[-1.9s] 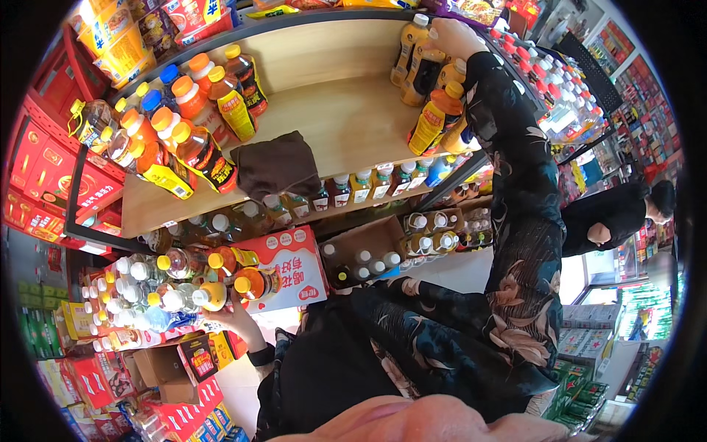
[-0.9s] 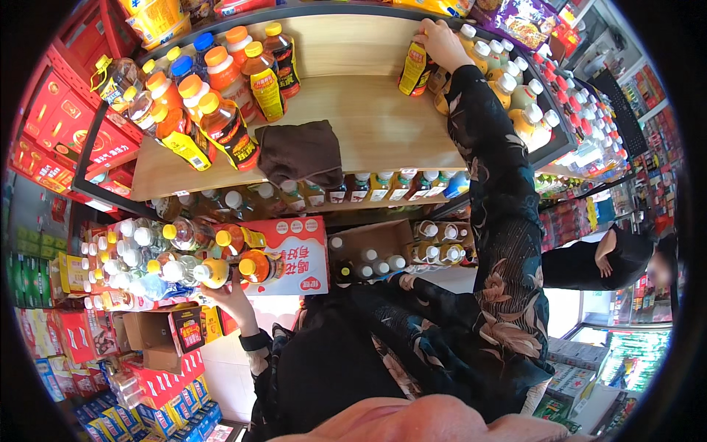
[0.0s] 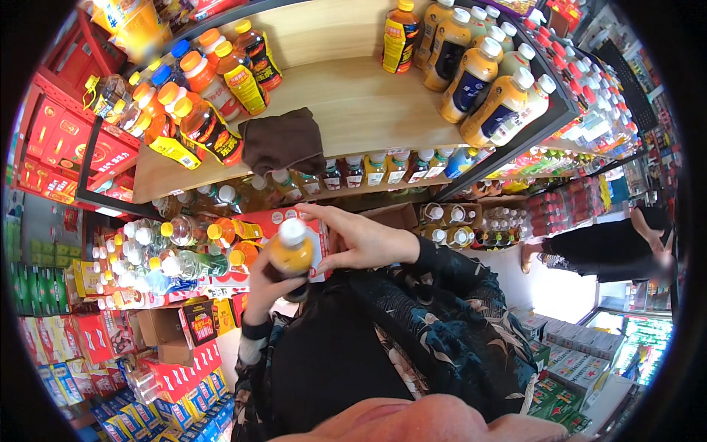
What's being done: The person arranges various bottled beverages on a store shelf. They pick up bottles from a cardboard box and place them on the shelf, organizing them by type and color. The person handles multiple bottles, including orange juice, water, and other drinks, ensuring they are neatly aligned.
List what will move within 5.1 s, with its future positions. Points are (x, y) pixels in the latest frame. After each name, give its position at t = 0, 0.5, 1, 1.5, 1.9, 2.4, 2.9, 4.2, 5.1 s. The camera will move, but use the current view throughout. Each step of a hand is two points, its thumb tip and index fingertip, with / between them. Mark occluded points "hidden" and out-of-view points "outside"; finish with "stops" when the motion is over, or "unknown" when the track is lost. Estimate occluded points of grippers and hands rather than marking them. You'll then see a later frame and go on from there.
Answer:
dark brown cloth: (282, 141) (282, 141) (297, 126) (380, 91) (390, 86) (336, 72) (295, 122) stops
orange juice bottle with white cap and navy label: (291, 259) (333, 234) (298, 251) (296, 252) (296, 255) (292, 257) (292, 241) (414, 50) (417, 49)
left hand: (301, 282)/(286, 237) (358, 252)/(337, 217) (318, 258)/(301, 239) (317, 258)/(299, 241) (315, 260)/(298, 243) (313, 263)/(297, 247) (314, 249)/(300, 230) (324, 259)/(323, 243) (317, 268)/(314, 254)
right hand: (322, 268)/(306, 207) (328, 249)/(322, 203) (298, 147)/(303, 120) (389, 103)/(400, 90) (396, 97)/(408, 87) (327, 75)/(332, 70) (296, 138)/(289, 125) (402, 40)/(433, 22) (363, 61)/(378, 49)

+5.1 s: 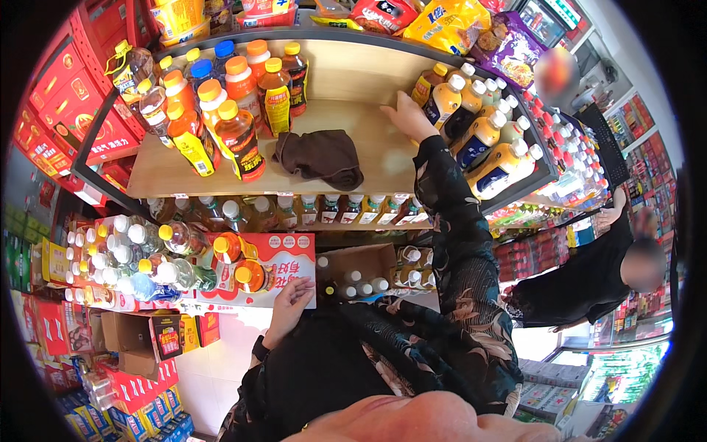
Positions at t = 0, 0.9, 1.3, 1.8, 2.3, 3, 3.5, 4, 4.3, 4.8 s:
iced tea bottle with yellow cap: (250, 275) (250, 275) (250, 275) (250, 275) (251, 277) (325, 225) (399, 92) (400, 85) (411, 90) (401, 88)
left hand: (311, 294)/(308, 280) (319, 289)/(322, 277) (302, 294)/(303, 282) (273, 313)/(273, 311) (246, 293)/(230, 277) (247, 259)/(229, 242) (246, 259)/(227, 240) (247, 262)/(227, 244) (251, 260)/(228, 242) (250, 248)/(229, 228)
right hand: (384, 108)/(397, 100) (380, 198)/(393, 181) (379, 198)/(388, 176) (401, 197)/(407, 177) (280, 298)/(268, 256) (324, 242)/(335, 193) (385, 87)/(415, 85) (379, 117)/(384, 95) (389, 118)/(390, 102) (381, 186)/(384, 185)

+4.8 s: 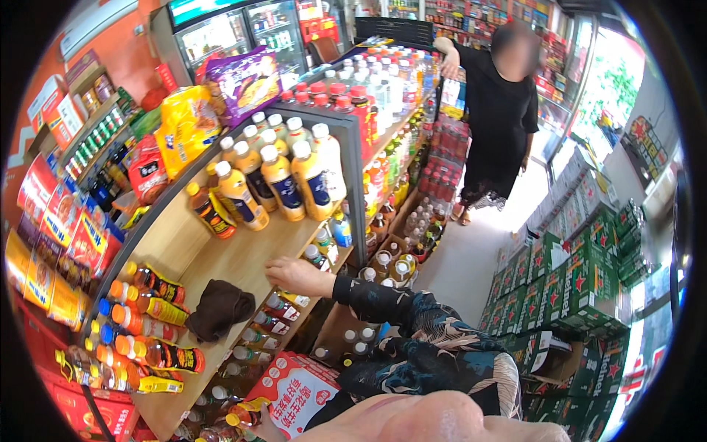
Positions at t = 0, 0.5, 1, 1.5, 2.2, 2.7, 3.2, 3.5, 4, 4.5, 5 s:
dark brown cloth: (221, 309) (221, 309) (221, 309) (221, 309) (221, 309) (209, 324) (201, 296) (193, 276) (200, 348) (191, 348) (191, 348)
iced tea bottle with yellow cap: (247, 413) (274, 380) (263, 316) (211, 247) (195, 231) (188, 231) stops
iced tea bottle with yellow cap: (169, 356) (169, 356) (169, 356) (169, 356) (169, 356) (169, 356) (169, 356) (169, 356) (169, 356) (167, 356) (220, 232)
left hand: (263, 401)/(239, 402) (287, 386)/(262, 377) (288, 327)/(261, 314) (296, 351)/(287, 340) (300, 404)/(293, 399) (301, 415)/(294, 411) (305, 414)/(299, 409) (313, 420)/(305, 417) (306, 408)/(300, 403) (309, 411)/(302, 404) (312, 412)/(304, 407)
right hand: (273, 281)/(275, 278) (271, 286)/(267, 275) (291, 345)/(274, 317) (217, 265)/(218, 227) (220, 252)/(203, 243) (204, 304)/(192, 290) (211, 289)/(204, 272) (198, 272)/(193, 261) (218, 338)/(200, 329) (181, 369)/(165, 343) (222, 248)/(228, 221)

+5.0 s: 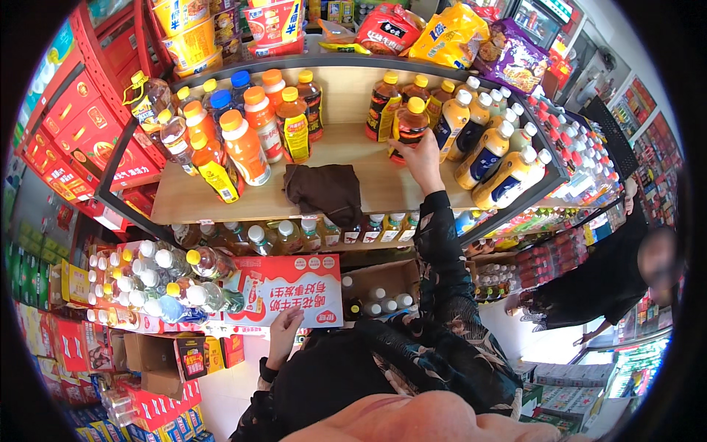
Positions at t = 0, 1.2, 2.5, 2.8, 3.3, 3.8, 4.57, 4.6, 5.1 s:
dark brown cloth: (324, 192) (306, 188) (328, 187) (329, 186) (327, 184) (346, 195) (351, 194) (347, 195) (345, 195)
iced tea bottle with yellow cap: (294, 126) (293, 123) (390, 121) (395, 128) stops
iced tea bottle with yellow cap: (310, 106) (310, 106) (310, 106) (310, 106) (312, 111) (372, 149) (388, 159) stops
left hand: (301, 317)/(299, 307) (320, 219)/(317, 194) (328, 218)/(324, 191) (335, 219)/(332, 193) (320, 218)/(318, 192) (316, 211)/(309, 185) (313, 213)/(309, 185) (312, 213)/(307, 186) (308, 214)/(305, 185)
right hand: (391, 142)/(415, 130) (284, 146)/(309, 126) (373, 159)/(374, 143) (337, 149)/(346, 135) (304, 132)/(324, 120) (351, 175)/(374, 158) (361, 183)/(385, 162) stops

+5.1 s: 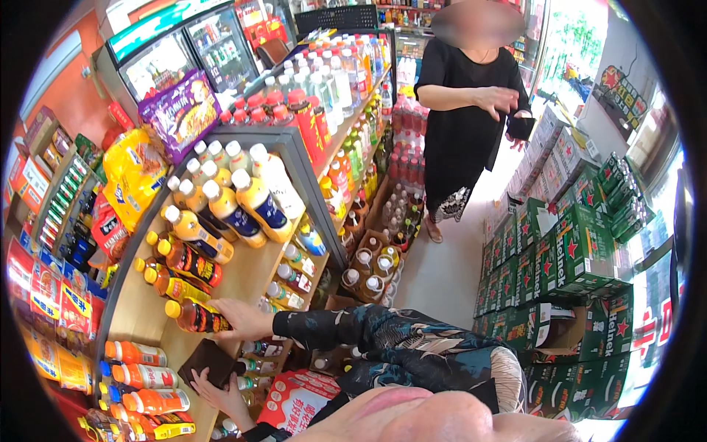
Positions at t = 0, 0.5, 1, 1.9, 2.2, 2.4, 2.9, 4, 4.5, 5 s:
dark brown cloth: (210, 365) (212, 359) (211, 362) (210, 360) (200, 353) (198, 356) (194, 347) (203, 354) (201, 355) (198, 358)
iced tea bottle with yellow cap: (198, 316) (200, 314) (198, 316) (197, 316) (196, 317) (196, 318) (195, 315) (210, 282) (204, 270) (201, 273)
left hand: (231, 378)/(205, 369) (229, 377)/(205, 364) (228, 379)/(206, 366) (238, 369)/(197, 357) (219, 350)/(191, 344) (211, 351)/(191, 341) (212, 358)/(195, 344) (222, 367)/(205, 356) (219, 360)/(202, 359) (213, 369)/(200, 364)
right hand: (217, 336)/(209, 301) (219, 328)/(211, 295) (218, 332)/(211, 298) (216, 334)/(211, 301) (218, 335)/(209, 303) (218, 338)/(209, 305) (218, 333)/(208, 302) (232, 300)/(237, 274) (221, 292)/(224, 258) (219, 296)/(219, 266)

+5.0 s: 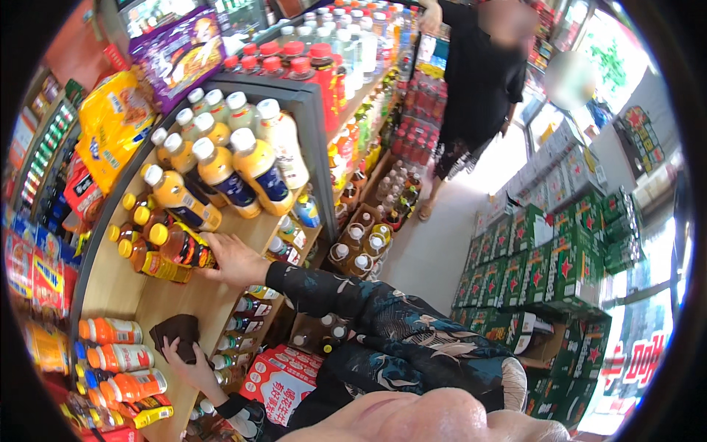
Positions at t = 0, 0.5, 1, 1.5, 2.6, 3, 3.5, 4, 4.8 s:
dark brown cloth: (176, 335) (178, 334) (180, 328) (180, 324) (180, 331) (180, 331) (183, 349) (154, 285) (178, 354)
iced tea bottle with yellow cap: (184, 245) (192, 241) (197, 238) (206, 231) (192, 248) stops
left hand: (192, 346)/(178, 341) (196, 345)/(178, 331) (199, 339)/(178, 328) (206, 328)/(184, 323) (195, 337)/(183, 334) (193, 338)/(182, 333) (196, 350)/(168, 343) (261, 395)/(258, 390) (276, 403)/(272, 397)
right hand: (203, 270)/(205, 235) (208, 267)/(212, 228) (212, 264)/(215, 227) (218, 260)/(225, 225) (244, 298)/(235, 294) (243, 304)/(235, 293) (204, 356)/(177, 344) (169, 296)/(161, 277) (198, 349)/(175, 342)

